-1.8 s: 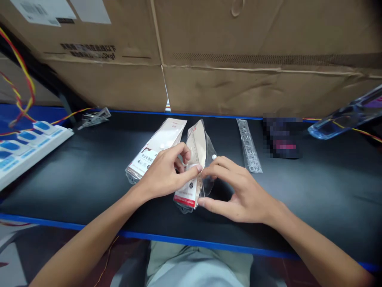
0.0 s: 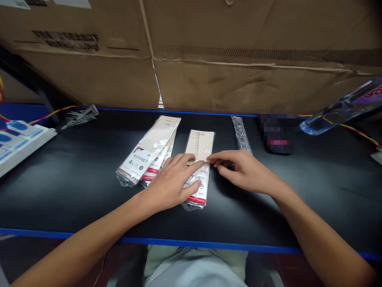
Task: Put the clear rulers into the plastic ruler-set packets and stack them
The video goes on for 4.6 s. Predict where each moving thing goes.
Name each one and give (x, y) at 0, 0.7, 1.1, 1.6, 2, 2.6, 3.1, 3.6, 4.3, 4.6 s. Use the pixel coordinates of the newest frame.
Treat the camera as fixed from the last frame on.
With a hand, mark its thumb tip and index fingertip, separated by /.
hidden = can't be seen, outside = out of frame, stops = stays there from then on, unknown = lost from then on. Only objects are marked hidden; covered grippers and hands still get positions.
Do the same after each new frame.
plastic ruler-set packet: (198, 167) (198, 167) (197, 170) (199, 165) (199, 157) (134, 112) (194, 158) (202, 170) (219, 165) (219, 165)
plastic ruler-set packet: (149, 148) (149, 148) (149, 148) (149, 148) (149, 148) (149, 148) (149, 148) (148, 145) (190, 175) (190, 173)
clear stencil ruler: (242, 140) (242, 140) (242, 140) (245, 143) (246, 143) (240, 131) (230, 144) (217, 143) (224, 139) (215, 131)
left hand: (199, 181)/(207, 165) (200, 181)/(204, 166) (199, 183)/(204, 165) (201, 180)/(198, 155) (190, 172)/(196, 151) (116, 126)/(121, 112) (198, 185)/(207, 170) (155, 144)/(152, 134) (195, 174)/(205, 162) (202, 183)/(204, 159)
right hand: (220, 168)/(208, 164) (213, 173)/(208, 175) (211, 168)/(206, 173) (243, 143)/(243, 135) (246, 140)/(244, 132) (242, 135)/(242, 134) (227, 146)/(224, 133) (209, 164)/(209, 150) (207, 161)/(211, 142) (206, 170)/(205, 141)

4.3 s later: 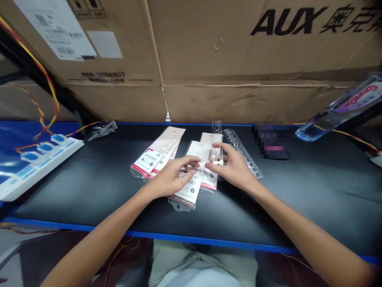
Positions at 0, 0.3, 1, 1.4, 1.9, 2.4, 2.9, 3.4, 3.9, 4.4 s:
plastic ruler-set packet: (191, 174) (192, 174) (193, 161) (193, 156) (193, 155) (193, 156) (194, 158) (197, 160) (193, 165) (193, 165)
clear stencil ruler: (218, 143) (209, 136) (208, 150) (204, 160) (218, 157) (205, 170) (215, 172) (200, 171) hidden hidden
left hand: (196, 173)/(204, 164) (202, 183)/(204, 162) (190, 171)/(194, 161) (186, 165)/(192, 165) (192, 173)/(188, 163) (194, 172)/(191, 162) (190, 169)/(193, 164) (190, 167)/(199, 162) (189, 167)/(199, 165) (195, 171)/(199, 166)
right hand: (206, 163)/(210, 147) (205, 170)/(203, 146) (211, 167)/(205, 151) (221, 166)/(212, 158) (234, 160)/(228, 148) (221, 180)/(213, 174) (241, 183)/(227, 178) (207, 188)/(202, 177) (205, 184)/(199, 175) (206, 187)/(196, 170)

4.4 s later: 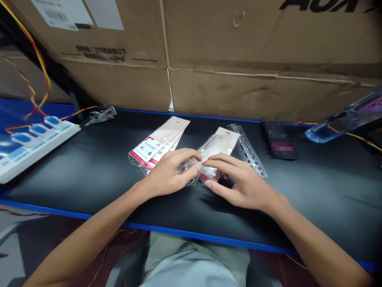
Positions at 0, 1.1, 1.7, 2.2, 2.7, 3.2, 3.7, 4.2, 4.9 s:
plastic ruler-set packet: (199, 160) (203, 170) (200, 169) (196, 168) (197, 169) (205, 167) (210, 159) (208, 159) (212, 158)
left hand: (199, 166)/(204, 161) (203, 173)/(211, 161) (200, 180)/(206, 173) (199, 181)/(206, 173) (202, 175)/(195, 159) (205, 200)/(208, 162) (208, 185)/(209, 172) (213, 196)/(213, 165) (210, 186)/(213, 165)
right hand: (210, 184)/(201, 166) (218, 162)/(215, 153) (218, 165)/(214, 164) (212, 169)/(208, 169) (212, 171)/(206, 174) (228, 154)/(223, 153) (234, 149)/(232, 140) (229, 158)/(221, 150) (238, 147)/(236, 139)

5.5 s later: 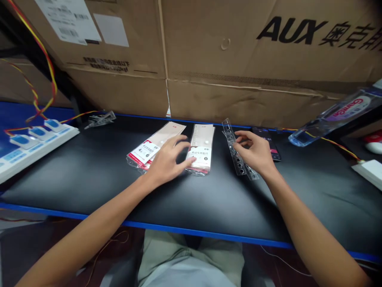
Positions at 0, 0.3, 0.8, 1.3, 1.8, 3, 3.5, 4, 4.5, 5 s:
plastic ruler-set packet: (155, 144) (158, 146) (196, 163) (194, 155) (192, 153) (189, 156) (188, 158) (192, 159) (197, 157) (202, 154)
clear stencil ruler: (234, 147) (222, 149) (217, 155) (223, 179) (236, 184) (187, 187) (192, 169) hidden hidden hidden
clear stencil ruler: (249, 165) (249, 165) (249, 165) (249, 165) (249, 165) (249, 165) (249, 165) (249, 165) (239, 153) (241, 149)
left hand: (193, 158)/(191, 146) (167, 147)/(161, 145) (198, 171)/(208, 173) (194, 168)/(192, 156) (192, 158)/(188, 156) (193, 160)/(185, 162) (192, 160)/(186, 164) (191, 161)/(186, 165) (199, 176)/(199, 161) (199, 169)/(202, 152)
right hand: (236, 144)/(234, 135) (223, 149)/(222, 140) (217, 153)/(216, 141) (216, 168)/(209, 157) (228, 176)/(215, 168) (193, 199)/(184, 201) (196, 183)/(195, 177) (194, 186)/(187, 181) (233, 148)/(232, 141) (243, 145)/(239, 139)

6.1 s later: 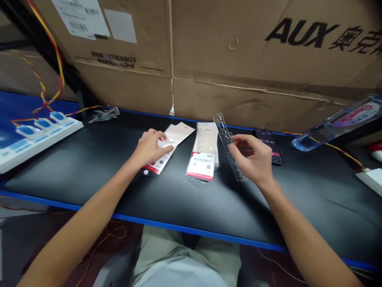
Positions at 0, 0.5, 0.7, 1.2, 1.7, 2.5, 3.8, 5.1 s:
plastic ruler-set packet: (168, 142) (172, 144) (171, 144) (177, 143) (179, 146) (184, 147) (191, 158) (198, 161)
clear stencil ruler: (229, 147) (222, 150) (222, 158) (217, 179) (226, 175) (201, 164) hidden hidden
left hand: (173, 147)/(167, 140) (178, 151)/(181, 149) (176, 146)/(183, 150) (182, 152)/(187, 146) (180, 156)/(183, 146) (184, 152)/(184, 150) (192, 161)/(191, 162) (197, 161)/(197, 163)
right hand: (232, 146)/(230, 140) (226, 151)/(223, 146) (223, 153)/(220, 148) (204, 165)/(202, 160) (208, 163)/(204, 158) (209, 176)/(205, 147) (194, 181)/(198, 169) (207, 156)/(204, 149)

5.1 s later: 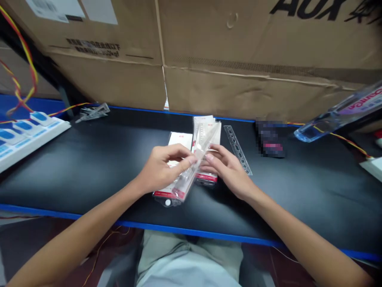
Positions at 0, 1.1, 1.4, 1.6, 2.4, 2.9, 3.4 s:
plastic ruler-set packet: (196, 160) (206, 151) stops
plastic ruler-set packet: (174, 167) (174, 167) (171, 165) (164, 166) (204, 144) (204, 147) (200, 149)
clear stencil ruler: (238, 150) (234, 144) (237, 156) (243, 155) (209, 191) (216, 189) (217, 177)
left hand: (194, 160)/(195, 163) (195, 173)/(198, 172) (181, 160)/(177, 153) (178, 155)/(167, 154) (196, 173)/(208, 154) (201, 175)/(196, 143) (197, 167)/(192, 149)
right hand: (206, 155)/(203, 147) (223, 145)/(226, 132) (234, 147)/(233, 141) (237, 149)/(237, 141) (204, 168)/(198, 162) (208, 161)/(204, 156) (211, 156)/(212, 146)

